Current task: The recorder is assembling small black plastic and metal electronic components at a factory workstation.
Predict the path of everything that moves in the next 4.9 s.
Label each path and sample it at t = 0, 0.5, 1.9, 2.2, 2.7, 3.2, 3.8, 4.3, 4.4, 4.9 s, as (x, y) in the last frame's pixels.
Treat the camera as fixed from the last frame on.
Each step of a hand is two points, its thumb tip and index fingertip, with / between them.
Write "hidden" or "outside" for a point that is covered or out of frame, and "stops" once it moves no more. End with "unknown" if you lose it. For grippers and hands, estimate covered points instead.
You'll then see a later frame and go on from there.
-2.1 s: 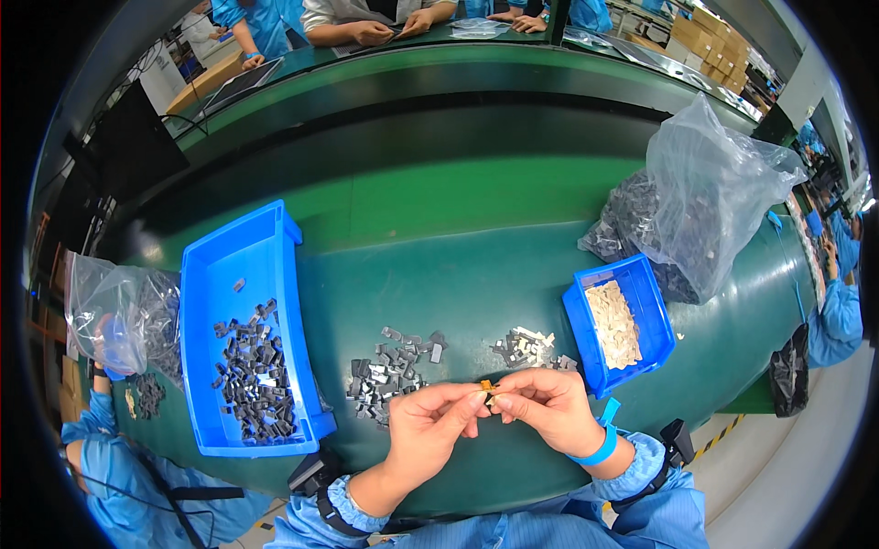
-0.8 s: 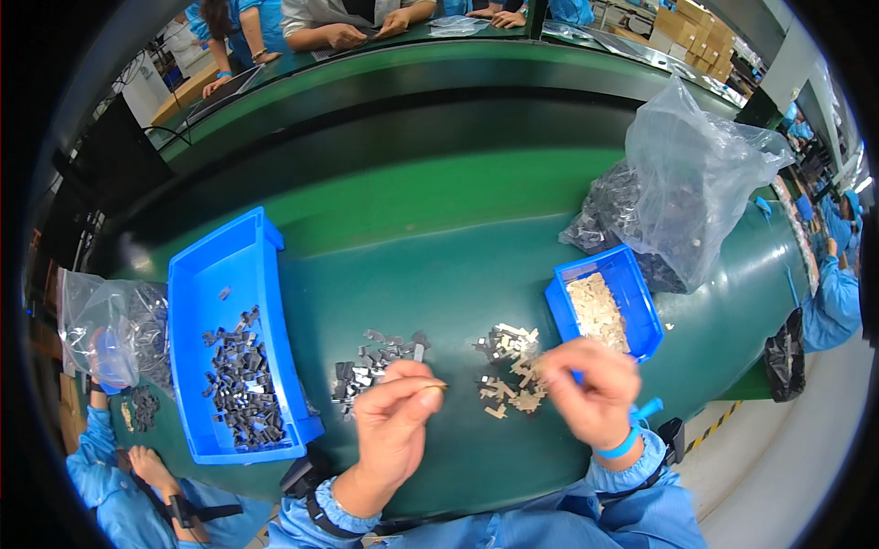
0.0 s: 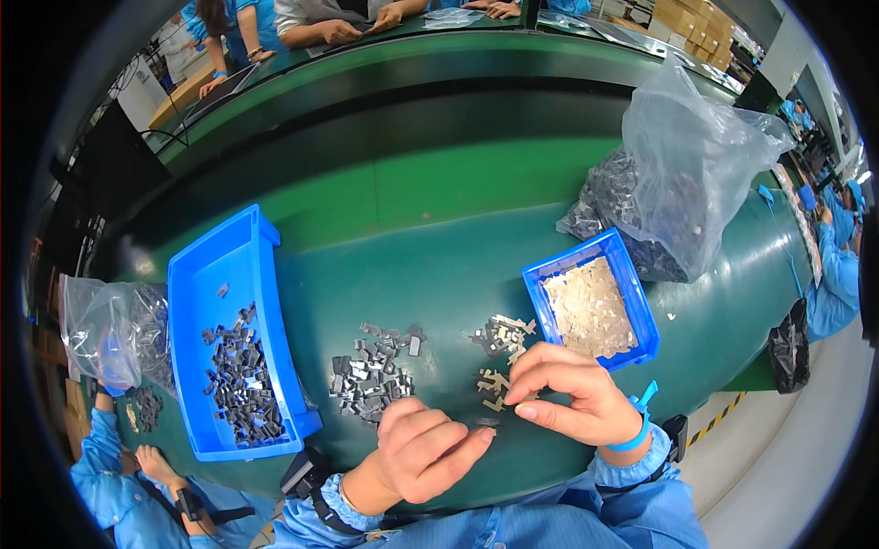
black and amber flex circuit strip: (489, 421) hidden hidden hidden hidden hidden (507, 346) (471, 362) (468, 359) (512, 332)
small black plastic housing: hidden hidden hidden hidden hidden hidden (458, 375) (454, 391) (455, 392) (441, 337)
left hand: (470, 443)/(487, 434) (511, 446)/(505, 435) (475, 400)/(463, 378) (412, 359)/(373, 301) (430, 373)/(412, 324) (420, 367)/(420, 346) (444, 389)/(437, 365) (458, 399)/(460, 370) (455, 397)/(458, 369) (421, 372)/(413, 362)
right hand: (520, 411)/(513, 397) (542, 408)/(531, 403) (513, 377)/(522, 373) (502, 381)/(508, 371) (493, 386)/(496, 379) (479, 378)/(483, 371) (499, 376)/(515, 347) (467, 403)/(470, 362) (463, 401)/(469, 362) (495, 363)/(506, 330)

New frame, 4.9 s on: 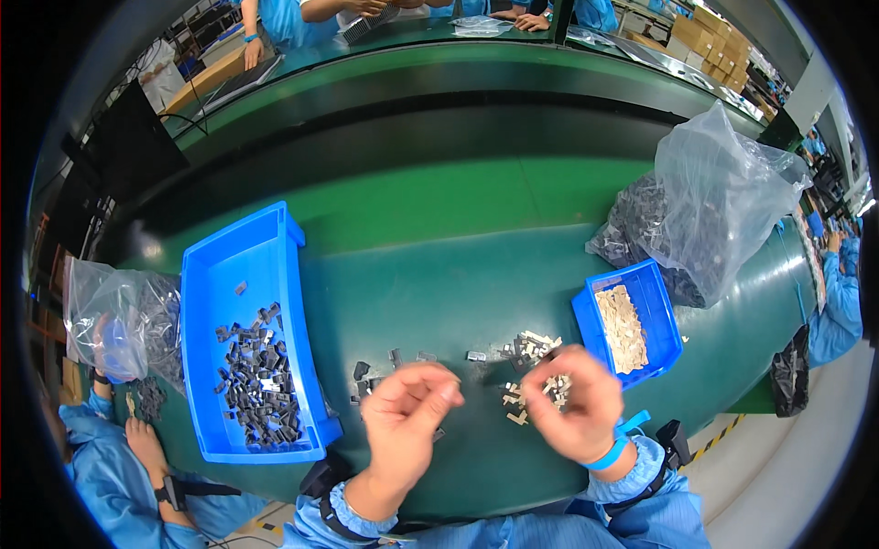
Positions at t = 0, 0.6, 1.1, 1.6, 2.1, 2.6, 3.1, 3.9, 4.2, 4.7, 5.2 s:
black and amber flex circuit strip: (551, 355) (559, 337) (525, 390) (508, 394) (503, 394) (503, 390) (503, 392) (501, 398) (497, 403) (498, 410) (499, 417)
left hand: (454, 390)/(447, 380) (468, 378)/(471, 361) (485, 420)/(488, 406) (490, 423)/(496, 388) stops
right hand: (529, 385)/(548, 354) (541, 379)/(562, 338) (501, 421)/(520, 379) (503, 422)/(510, 386) (516, 401)/(514, 397) (512, 402)/(511, 399) (505, 405)/(511, 400) (500, 410)/(513, 389) (509, 418)/(506, 407) (503, 419)/(514, 419) (507, 421)/(509, 421)

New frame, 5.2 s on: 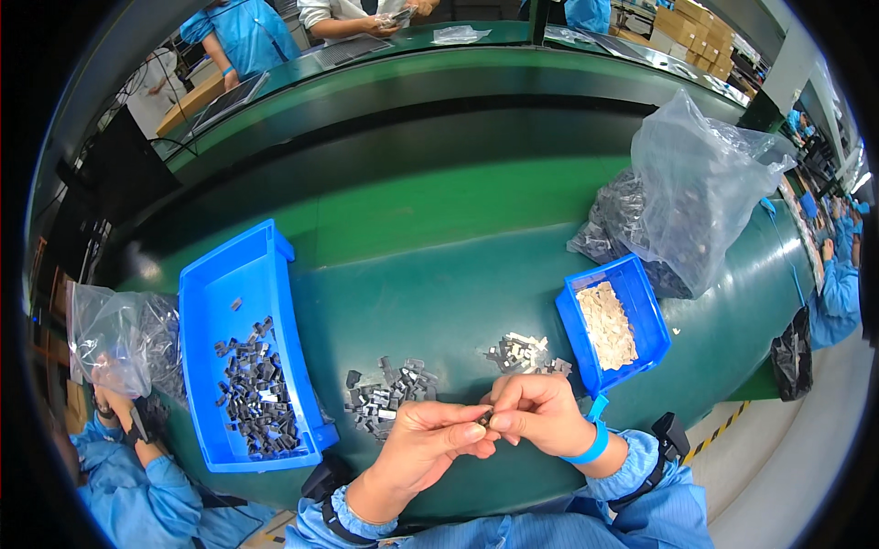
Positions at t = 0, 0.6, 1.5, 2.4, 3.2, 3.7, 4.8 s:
black and amber flex circuit strip: (486, 417) (226, 388) hidden hidden hidden hidden hidden
small black plastic housing: (485, 420) (226, 389) hidden hidden hidden hidden hidden
black and amber flex circuit strip: hidden hidden (494, 402) (478, 412) (478, 412) (472, 403) (473, 405)
left hand: (470, 427)/(483, 405) (241, 417)/(221, 393) (468, 410)/(506, 411) (473, 419)/(478, 414) (471, 421)/(475, 413) (462, 416)/(470, 411) (468, 416)/(468, 401)
right hand: (494, 421)/(496, 420) (512, 404)/(508, 391) (501, 419)/(502, 410) (488, 415)/(486, 404) (492, 417)/(491, 408) (502, 409)/(500, 399) (484, 416)/(475, 404)

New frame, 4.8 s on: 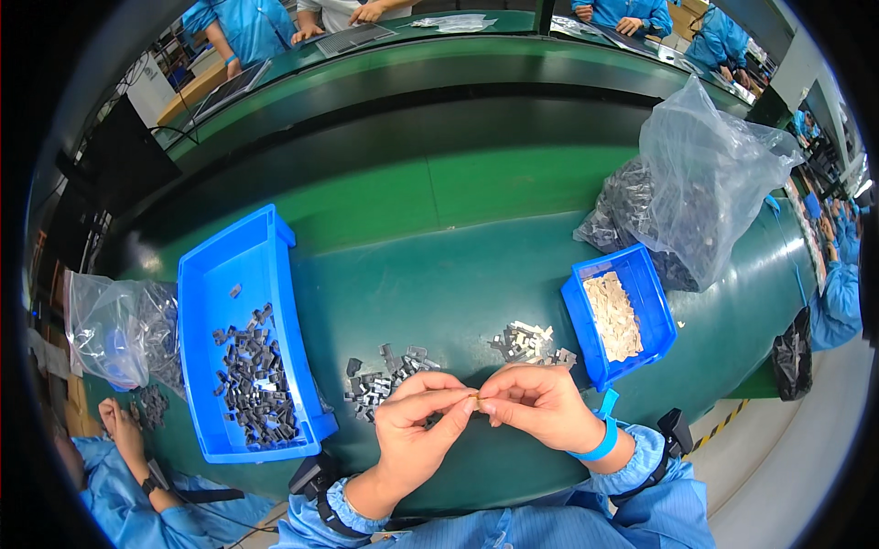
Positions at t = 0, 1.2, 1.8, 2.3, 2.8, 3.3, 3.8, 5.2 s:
black and amber flex circuit strip: (477, 395) (439, 382) (493, 427) (502, 451) (499, 377) (505, 380) (515, 384) (500, 379)
left hand: (471, 407)/(472, 391) (437, 395)/(436, 381) (479, 439)/(492, 436) (489, 456)/(495, 451) (432, 382)/(433, 363) (446, 372)/(447, 362) (477, 407)/(491, 385) (488, 408)/(490, 383)
right hand: (487, 406)/(478, 394) (595, 329)/(596, 323) (525, 423)/(521, 415) (520, 444)/(520, 440) (514, 388)/(520, 381) (508, 393)/(517, 375) (499, 415)/(514, 381) (504, 396)/(512, 389)

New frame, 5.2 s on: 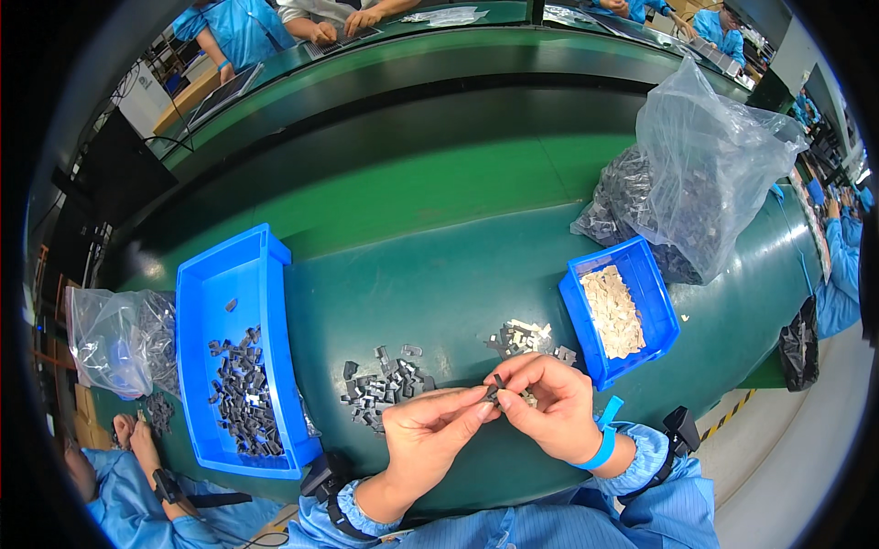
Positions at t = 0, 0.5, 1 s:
black and amber flex circuit strip: (496, 382) (494, 392) (499, 409)
small black plastic housing: (490, 395) (490, 405) (497, 412)

